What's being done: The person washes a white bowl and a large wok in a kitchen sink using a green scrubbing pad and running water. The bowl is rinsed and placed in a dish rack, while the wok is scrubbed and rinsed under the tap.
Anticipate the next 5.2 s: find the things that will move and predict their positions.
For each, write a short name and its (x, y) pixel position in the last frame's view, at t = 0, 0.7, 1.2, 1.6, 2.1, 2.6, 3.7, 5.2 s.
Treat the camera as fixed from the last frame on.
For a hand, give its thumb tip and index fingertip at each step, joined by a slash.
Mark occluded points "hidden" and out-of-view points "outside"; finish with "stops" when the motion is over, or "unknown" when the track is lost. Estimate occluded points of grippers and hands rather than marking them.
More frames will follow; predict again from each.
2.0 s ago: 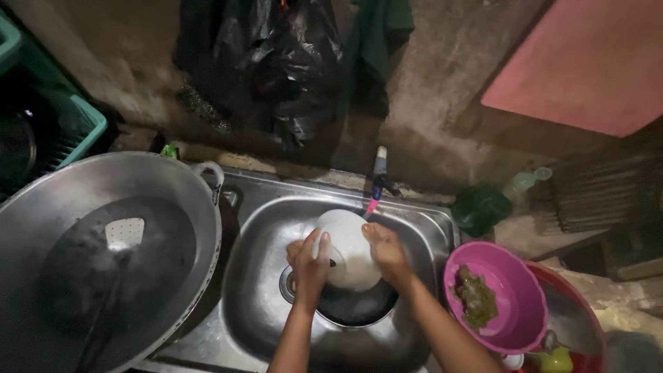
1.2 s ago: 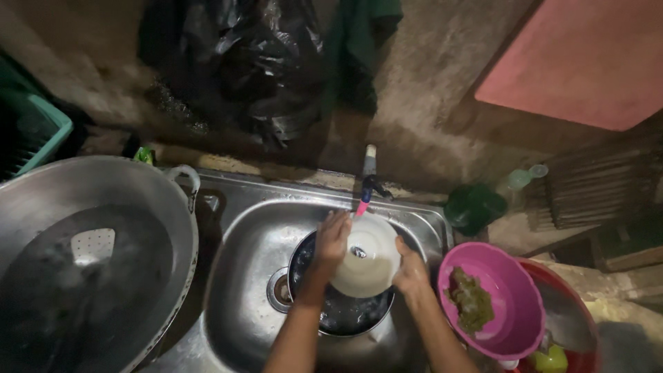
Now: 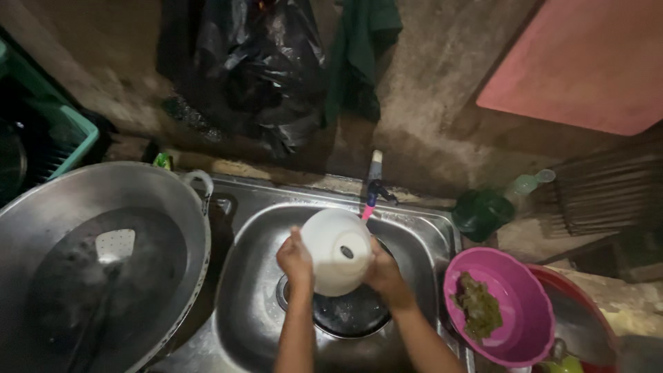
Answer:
white bowl with orange rim: (336, 252) (366, 257) (344, 249) (342, 243) (346, 242) (382, 255) (418, 200) (366, 248)
dark tap handle: (383, 193) (383, 193) (383, 193) (383, 193) (383, 193) (383, 193) (366, 193) (383, 196)
left hand: (294, 229)/(304, 245) (341, 258)/(343, 250) (321, 248)/(318, 231) (304, 243)/(315, 229) (327, 242)/(323, 225) (342, 248)/(355, 238) (357, 213)/(356, 192) (326, 246)/(337, 237)
right hand: (370, 255)/(359, 238) (391, 237)/(384, 211) (367, 234)/(363, 228) (344, 268)/(344, 265) (365, 253)/(375, 234) (404, 277)/(394, 269) (441, 225)/(461, 188) (359, 236)/(357, 222)

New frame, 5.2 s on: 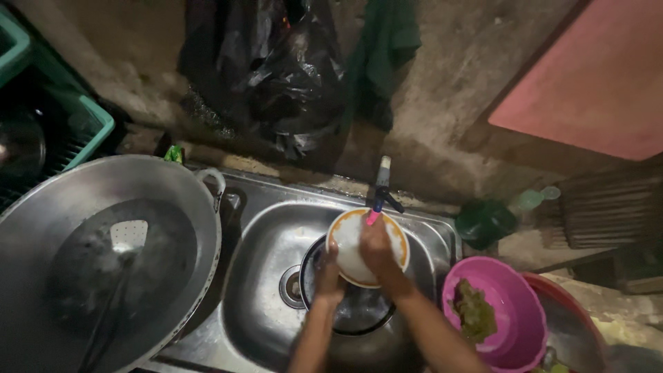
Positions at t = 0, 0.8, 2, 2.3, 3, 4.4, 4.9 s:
white bowl with orange rim: (367, 247) (357, 242) (351, 257) (331, 254) (332, 261) (344, 279) (336, 278)
dark tap handle: (390, 199) (390, 199) (390, 199) (381, 208) (368, 199) stops
left hand: (330, 244)/(340, 235) (318, 241)/(343, 246) (311, 259)/(326, 252) (289, 259)/(304, 250) (288, 266)/(307, 256) (294, 289)/(308, 276) (283, 294)/(299, 278)
right hand: (361, 235)/(360, 222) (335, 281)/(332, 269) (387, 252)/(379, 251) (386, 222)/(388, 214) (382, 233)/(377, 244) (377, 264)/(363, 253) (370, 259)/(357, 248)

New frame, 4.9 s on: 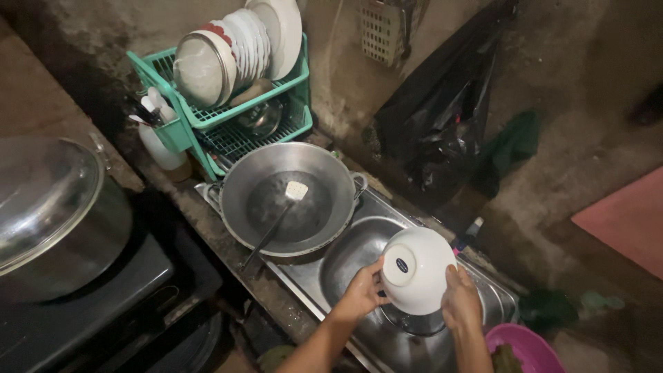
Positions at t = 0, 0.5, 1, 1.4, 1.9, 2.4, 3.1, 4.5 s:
white bowl with orange rim: (418, 270) (417, 269) (413, 277) (408, 285) (398, 288) (366, 259) (239, 240) (240, 167)
left hand: (380, 257)/(390, 259) (380, 255)/(388, 260) (377, 263)/(382, 267) (374, 275)/(376, 275) (363, 288)/(365, 278) (313, 268)/(316, 256) (201, 256)/(213, 239) (190, 204)/(194, 186)
right hand: (451, 268)/(443, 260) (449, 267)/(440, 258) (446, 273)/(440, 267) (441, 283)/(432, 277) (431, 289)/(423, 284) (400, 260)/(392, 249) (278, 246)/(274, 237) (272, 174)/(264, 167)

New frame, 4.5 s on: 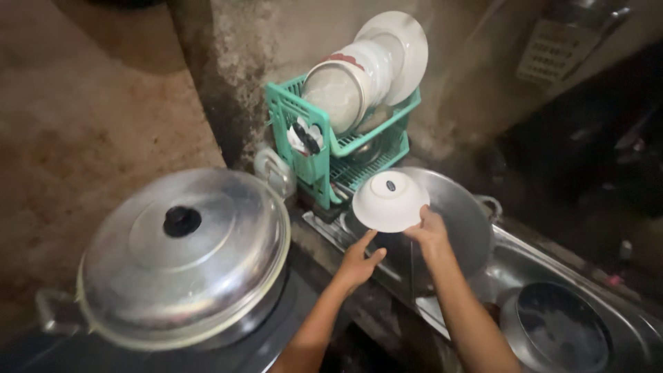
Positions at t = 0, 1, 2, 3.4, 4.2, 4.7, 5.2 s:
white bowl with orange rim: (391, 200) (346, 159) (348, 148) stops
slotted metal spatula: (412, 264) hidden hidden (416, 254) (583, 326) (587, 346) (571, 343)
left hand: (385, 250)/(376, 229) (349, 185)/(338, 178) (350, 201)/(338, 190) (400, 268)/(393, 255) (536, 298)/(521, 282) (568, 311)/(555, 297) (570, 318)/(560, 304)
right hand: (424, 204)/(412, 197) (362, 136)/(356, 134) (365, 145)/(367, 145) (440, 278)/(431, 270) (623, 370)/(611, 357) outside/(614, 371) (587, 370)/(586, 361)

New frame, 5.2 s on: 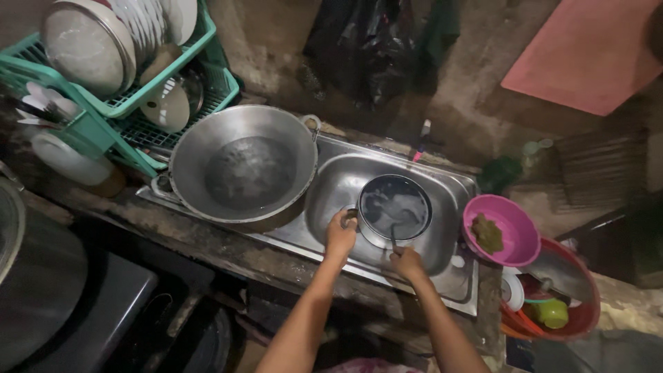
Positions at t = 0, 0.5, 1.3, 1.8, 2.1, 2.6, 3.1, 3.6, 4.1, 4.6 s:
large metal wok: (243, 165) (243, 165) (234, 158) (237, 167) (238, 165) (235, 164) (242, 163) (253, 165) (254, 162) (257, 159)
slotted metal spatula: (394, 234) (378, 217) (371, 222) stops
left hand: (355, 220)/(351, 210) (339, 219)/(325, 207) (164, 187)/(142, 193) (162, 189)/(157, 184) (166, 184)/(161, 174) (161, 182)/(154, 171) (163, 165)/(155, 151) (178, 154)/(169, 137) (182, 145)/(178, 131) (187, 137)/(181, 122)
right hand: (390, 253)/(393, 246) (359, 230)/(364, 214) (283, 174)/(299, 164) (289, 174)/(301, 164) (289, 176)/(295, 166) (288, 175)/(294, 167) (298, 190)/(302, 184) (301, 197)/(303, 189) (300, 202)/(302, 196) (299, 202)/(300, 197)

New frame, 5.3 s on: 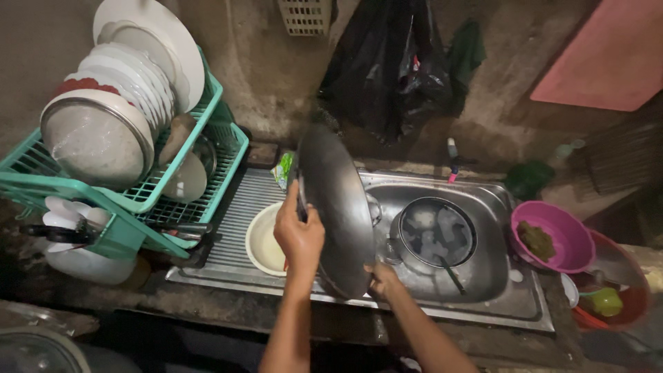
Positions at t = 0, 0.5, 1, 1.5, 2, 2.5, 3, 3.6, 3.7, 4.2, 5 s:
large metal wok: (334, 212) (355, 209) (376, 229) (410, 239) (434, 233) (440, 237) (406, 261) (376, 292) (374, 294) (380, 302) (391, 297)
green scrubbing pad: (536, 240) (536, 240) (536, 240) (536, 240) (537, 244) (525, 228) (421, 287) (363, 302) (384, 278) (340, 305) (340, 266)
left hand: (310, 207)/(294, 182) (354, 210)/(348, 183) (337, 236)/(330, 233) (374, 248)/(364, 244) (386, 244)/(375, 239) (393, 249)/(382, 244) (361, 298)/(350, 296) (323, 336)/(312, 335) (321, 343)/(311, 340) (324, 352)/(317, 353) (341, 356)/(314, 339)
right hand: (363, 262)/(360, 257) (365, 267)/(360, 272) (433, 261)/(437, 267) (469, 241)/(468, 238) (506, 235)/(507, 233) (529, 227)/(524, 221) (415, 294)/(406, 277) (371, 313)/(361, 307) (380, 287)/(378, 273) (344, 318)/(329, 303) (330, 256)/(321, 255)

